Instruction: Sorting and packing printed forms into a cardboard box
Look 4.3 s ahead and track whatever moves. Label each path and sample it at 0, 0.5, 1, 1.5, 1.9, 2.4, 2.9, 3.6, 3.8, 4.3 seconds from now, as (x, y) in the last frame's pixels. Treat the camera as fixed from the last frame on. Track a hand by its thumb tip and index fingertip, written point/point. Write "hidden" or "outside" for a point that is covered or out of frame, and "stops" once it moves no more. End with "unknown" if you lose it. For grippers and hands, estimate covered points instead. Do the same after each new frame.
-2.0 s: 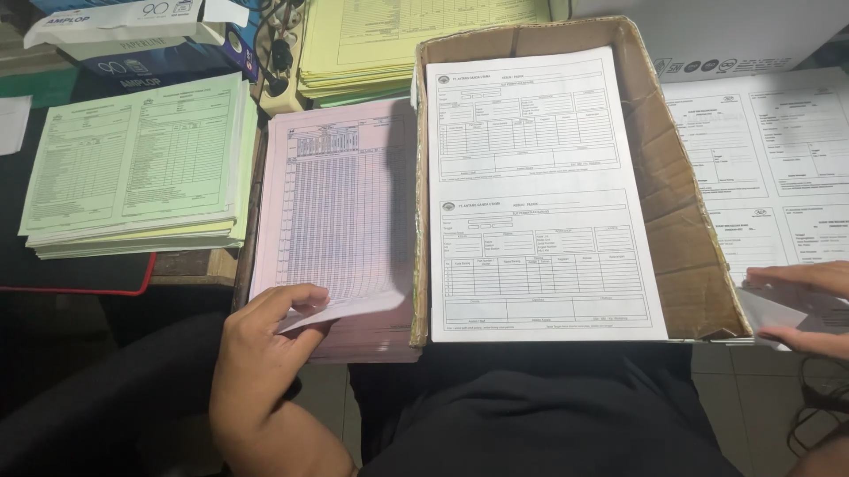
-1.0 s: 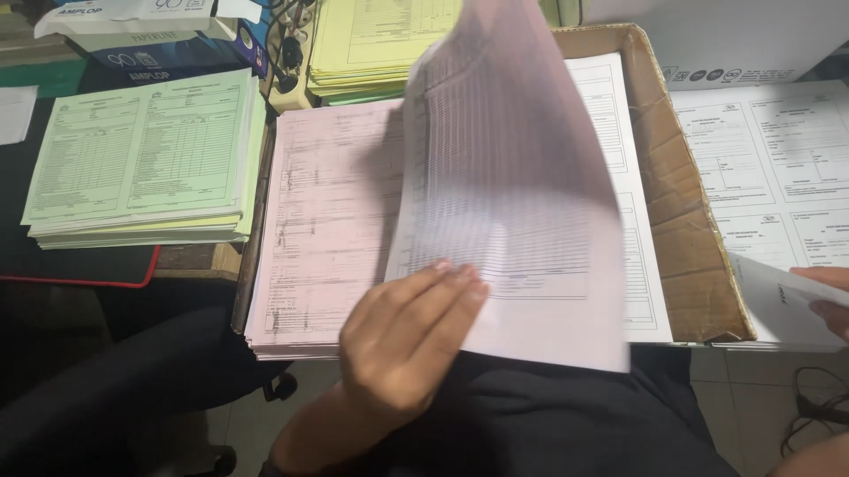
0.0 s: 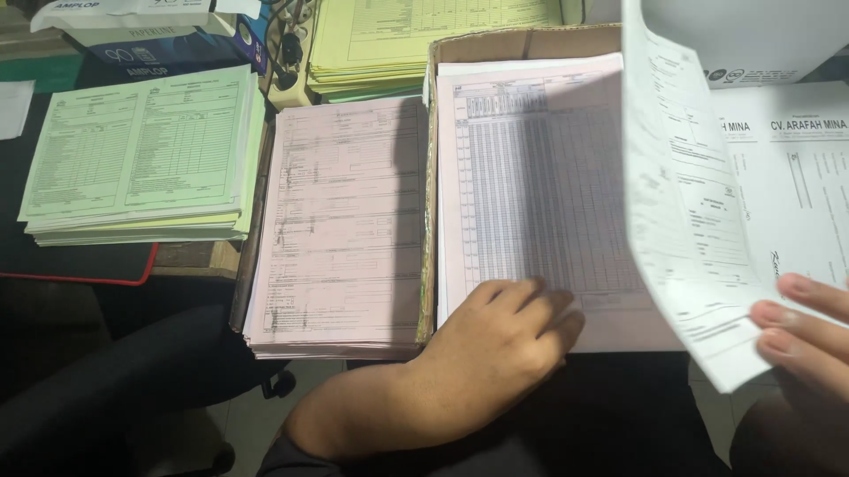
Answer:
white sheet with four forms: (690, 205) (582, 183) (557, 197) (571, 202) (557, 206) (552, 190) (551, 188) (545, 189) stops
left hand: (566, 339)/(573, 318) (545, 314)/(569, 293) (462, 306)/(479, 306) (437, 347)/(378, 260) (519, 383)/(433, 257) (511, 354)/(435, 257) (472, 350)/(425, 249) (479, 351)/(436, 250) (473, 349)/(433, 252) (467, 346)/(437, 253)
right hand: (774, 394)/(769, 343) (645, 309)/(620, 295) (685, 336)/(673, 304) outside/(845, 242) (642, 380)/(727, 255) (607, 356)/(720, 259) (648, 362)/(723, 240) (631, 360)/(686, 246) (650, 359)/(696, 249) (639, 356)/(663, 260)

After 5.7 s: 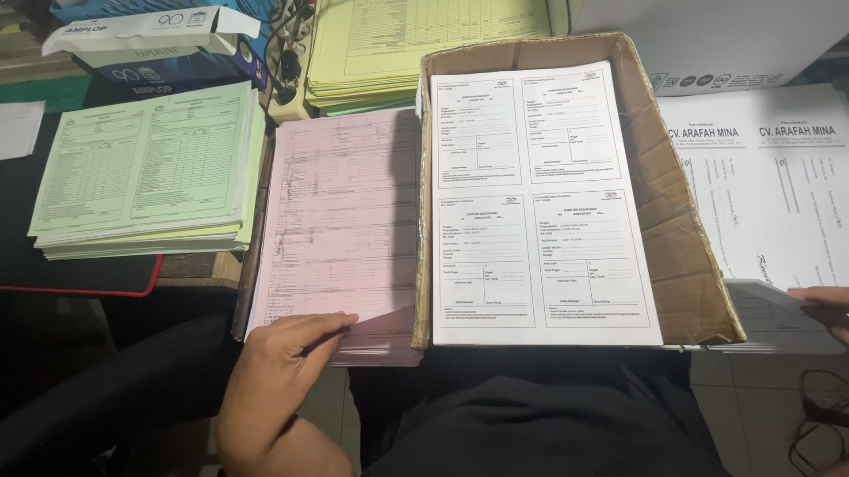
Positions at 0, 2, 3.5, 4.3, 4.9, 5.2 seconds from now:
pink form with black smudges: (340, 228) (341, 211) (540, 204) (451, 226) hidden hidden
white CV. Arafah Mina receipt sheet: (772, 209) (774, 207) (738, 165) (574, 188) (551, 202) (551, 202)
left hand: (343, 336)/(355, 317) (328, 287)/(326, 277) (591, 364)/(586, 313) (522, 317)/(527, 323) (460, 364)/(444, 261) (427, 366)/(404, 244)
right hand: (815, 315)/(792, 297) (756, 312)/(742, 304) (791, 345)/(778, 301) (688, 337)/(671, 306) (754, 353)/(718, 300) (811, 309)/(778, 248)

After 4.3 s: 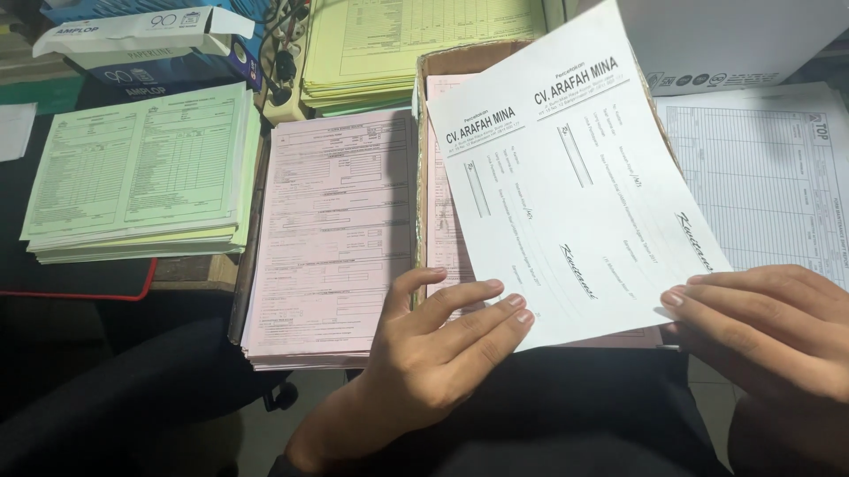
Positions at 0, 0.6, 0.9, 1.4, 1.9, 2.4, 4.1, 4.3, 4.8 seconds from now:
white CV. Arafah Mina receipt sheet: (570, 186) (547, 200) (547, 200) (536, 199) stops
left hand: (519, 316)/(524, 321) (457, 363)/(440, 260) (424, 366)/(400, 243) (501, 357)/(412, 251) (455, 382)/(410, 254) (379, 357)/(373, 304) (356, 325)/(362, 318) stops
right hand: (685, 334)/(668, 304) (751, 350)/(715, 297) (806, 305)/(774, 245) (597, 351)/(701, 253) (711, 374)/(748, 229) (725, 348)/(723, 288) (792, 293)/(810, 266) (775, 299)/(785, 275) (793, 262)/(792, 264)

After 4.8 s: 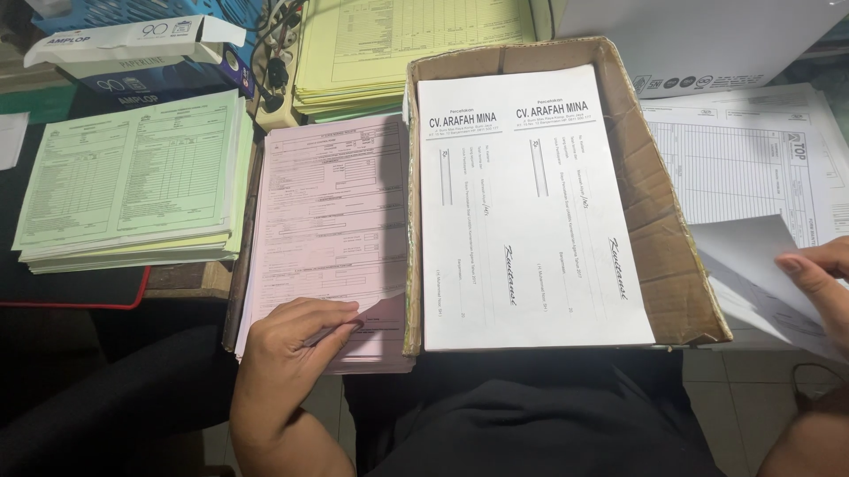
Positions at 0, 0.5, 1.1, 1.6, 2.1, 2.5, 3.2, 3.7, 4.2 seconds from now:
pink form with horizontal sections: (329, 229) (332, 216) (490, 211) (529, 221) (527, 209) (449, 250) (449, 250) (522, 202) (521, 206)
white TOP table form: (749, 201) (755, 206) (755, 205) (729, 198) (690, 188) (586, 208) (543, 210) (525, 212) (528, 208)
shallow brown cardboard box: (553, 196) (553, 196) (553, 196) (553, 196) (553, 196) (553, 196) (553, 196) (534, 192) (537, 194)
left hand: (354, 326)/(357, 317) (301, 299)/(295, 293) (531, 373)/(539, 365) (598, 368)/(611, 351) (580, 350)/(582, 346) (541, 357)/(564, 341) (482, 381)/(420, 285) (495, 351)/(404, 260) (501, 359)/(467, 323)
right hand: (780, 259)/(780, 261) (726, 317)/(718, 288) (757, 309)/(722, 262) unknown

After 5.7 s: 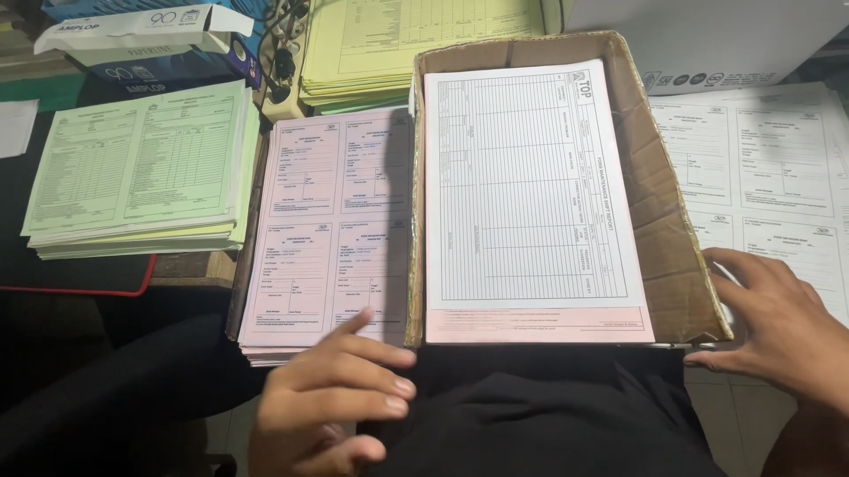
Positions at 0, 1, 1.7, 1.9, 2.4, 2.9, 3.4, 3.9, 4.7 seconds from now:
pink sheet with four blue forms: (332, 223) (334, 225) (334, 225) (333, 227) (383, 198) (519, 186) (530, 200) (523, 196) hidden
white sheet with four forms: (749, 209) (763, 212) (748, 216) (747, 212) (731, 210) (715, 206) (555, 207) (537, 223) (525, 187)
left hand: (378, 446)/(403, 406) (353, 352)/(367, 334) (352, 329)/(352, 317) (334, 332)/(360, 314) (343, 329)/(350, 297) (564, 315)/(573, 302) (599, 327)/(606, 293) (590, 293)/(616, 252) (401, 346)/(401, 344)
right hand: (689, 363)/(691, 274) (820, 245)/(811, 241) (756, 316)/(729, 258) (767, 320)/(735, 265) unknown

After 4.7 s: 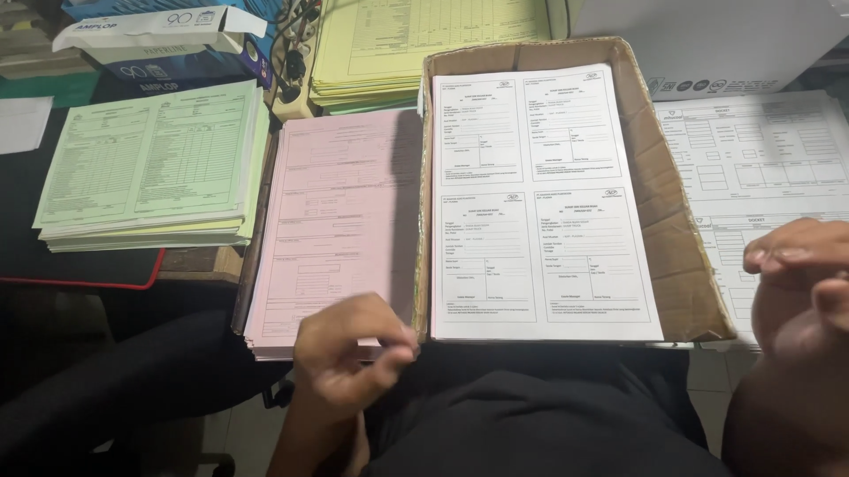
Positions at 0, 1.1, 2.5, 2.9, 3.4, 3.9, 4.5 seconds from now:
left hand: (412, 349)/(411, 347) (417, 318)/(429, 323) (409, 322)/(414, 330) (407, 319)/(413, 327) (404, 319)/(411, 323) (406, 322)/(415, 326) (420, 325)/(410, 332)
right hand: (822, 278)/(787, 263) (691, 283)/(683, 297) (694, 290)/(688, 305) (694, 290)/(690, 308) (697, 289)/(694, 301) (695, 290)/(702, 310) (747, 343)/(756, 290)

